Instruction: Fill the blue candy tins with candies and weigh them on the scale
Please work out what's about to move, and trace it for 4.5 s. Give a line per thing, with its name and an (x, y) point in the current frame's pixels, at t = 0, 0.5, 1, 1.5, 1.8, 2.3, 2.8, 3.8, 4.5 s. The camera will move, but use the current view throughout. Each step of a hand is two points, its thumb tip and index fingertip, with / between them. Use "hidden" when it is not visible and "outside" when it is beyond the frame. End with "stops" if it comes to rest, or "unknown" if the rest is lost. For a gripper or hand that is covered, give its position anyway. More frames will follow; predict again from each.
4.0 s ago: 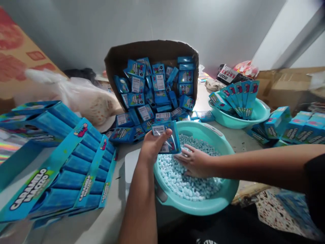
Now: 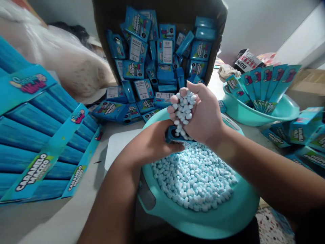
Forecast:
blue candy tin: (179, 136) (179, 135) (177, 132) (177, 131) (177, 130) (176, 125) (169, 120) (170, 120) (167, 118)
handful of pale blue candies: (184, 110) (182, 102) (177, 108) hidden hidden hidden hidden hidden hidden
left hand: (184, 147)/(184, 130) (184, 146)/(187, 126) (183, 142)/(183, 126) (184, 141)/(183, 128) (184, 140)/(179, 120) (183, 135)/(176, 119) (179, 128)/(174, 114) (179, 129)/(175, 115) (176, 125)/(168, 111)
right hand: (190, 69)/(175, 93) (200, 58)/(174, 89) (206, 48)/(176, 102) (194, 55)/(166, 100) (179, 71)/(150, 104) (173, 87)/(151, 104) (179, 111)/(180, 116) (181, 111)/(175, 110) unknown

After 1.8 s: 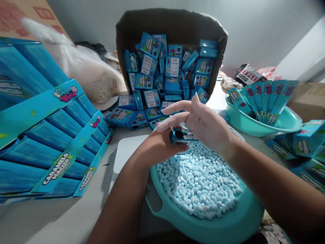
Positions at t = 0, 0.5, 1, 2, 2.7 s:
blue candy tin: (182, 136) (182, 132) (176, 127) (177, 127) (174, 125)
left hand: (189, 146)/(185, 127) (189, 141)/(182, 126) (185, 135)/(180, 122) (185, 135)/(181, 123) (182, 132)/(175, 119)
right hand: (190, 90)/(163, 113) (185, 102)/(164, 113) (185, 119)/(186, 123) (187, 119)/(181, 118) unknown

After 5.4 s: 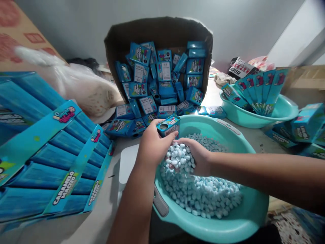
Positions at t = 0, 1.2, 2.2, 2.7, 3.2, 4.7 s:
blue candy tin: (169, 127) (184, 143) (184, 142) (184, 141) (183, 140) (174, 135)
handful of pale blue candies: (180, 157) (192, 116) (192, 112) (189, 120) (191, 114) hidden
left hand: (177, 132)/(167, 122) (190, 153)/(192, 136) (191, 152)/(188, 136) (191, 150)/(188, 134) (190, 150)/(187, 134) (181, 140)/(180, 129)
right hand: (173, 142)/(164, 148) (191, 93)/(181, 97) (194, 92)/(184, 98) (193, 93)/(181, 98) (192, 85)/(181, 109) (179, 129)/(176, 132)

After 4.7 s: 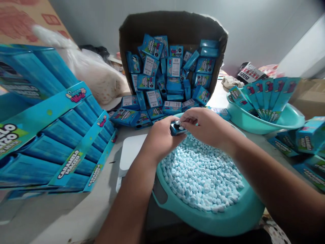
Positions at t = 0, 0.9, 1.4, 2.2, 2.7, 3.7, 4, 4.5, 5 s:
blue candy tin: (178, 128) (180, 127) (178, 128) (173, 120) (175, 122) (176, 121) (176, 122) (180, 129) (185, 135)
handful of pale blue candies: hidden hidden hidden hidden hidden hidden (179, 150) (203, 123) (191, 111)
left hand: (185, 134)/(185, 124) (185, 133)/(184, 122) (188, 134)/(185, 124) (184, 126)/(174, 113) (183, 127)/(176, 116) (183, 127)/(177, 116) (183, 127)/(177, 116) (188, 133)/(181, 120) (192, 144)/(191, 131)
right hand: (184, 123)/(180, 126) (191, 119)/(184, 123) (179, 118)/(177, 118) (197, 117)/(190, 114) (184, 155)/(183, 139) unknown

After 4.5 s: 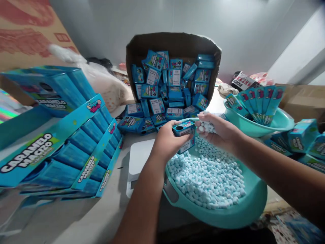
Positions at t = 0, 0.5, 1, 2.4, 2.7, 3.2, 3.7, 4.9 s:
blue candy tin: (184, 133) (190, 138) (189, 139) (182, 131) (179, 130) (182, 128) (183, 129) (183, 134)
handful of pale blue candies: (206, 127) (196, 118) (194, 121) hidden hidden hidden hidden hidden
left hand: (193, 136)/(185, 125) (196, 146)/(194, 135) (196, 147)/(196, 137) (188, 136)/(186, 125) (184, 135)/(184, 124) (186, 135)/(184, 123) (190, 135)/(185, 125) (186, 139)/(187, 132)
right hand: (196, 116)/(200, 118) (189, 101)/(193, 106) (187, 105)/(194, 110) (184, 121)/(183, 124) (183, 137)/(177, 133) (188, 134)/(181, 126) (192, 132)/(187, 125) (190, 140)/(181, 138)

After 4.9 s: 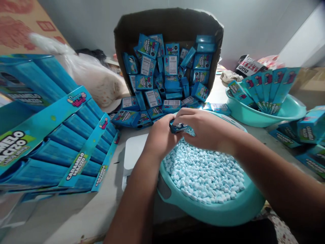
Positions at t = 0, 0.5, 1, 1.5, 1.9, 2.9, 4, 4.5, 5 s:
blue candy tin: (179, 127) (179, 127) (179, 128) (177, 127) (176, 121) (141, 138) (140, 136) (154, 124) (156, 126)
left hand: (181, 133)/(183, 125) (187, 133)/(186, 122) (184, 134)/(184, 122) (183, 132)/(182, 122) (184, 129)/(178, 116) (134, 126)/(132, 117) (144, 144)/(136, 125) (156, 136)/(165, 128) (154, 139)/(167, 130)
right hand: (185, 134)/(176, 132) (186, 136)/(181, 129) (183, 138)/(181, 134) (183, 138)/(176, 131) (181, 126)/(183, 110) (181, 173)/(170, 142) (187, 159)/(176, 152) (185, 162)/(174, 152) (185, 161)/(173, 152)

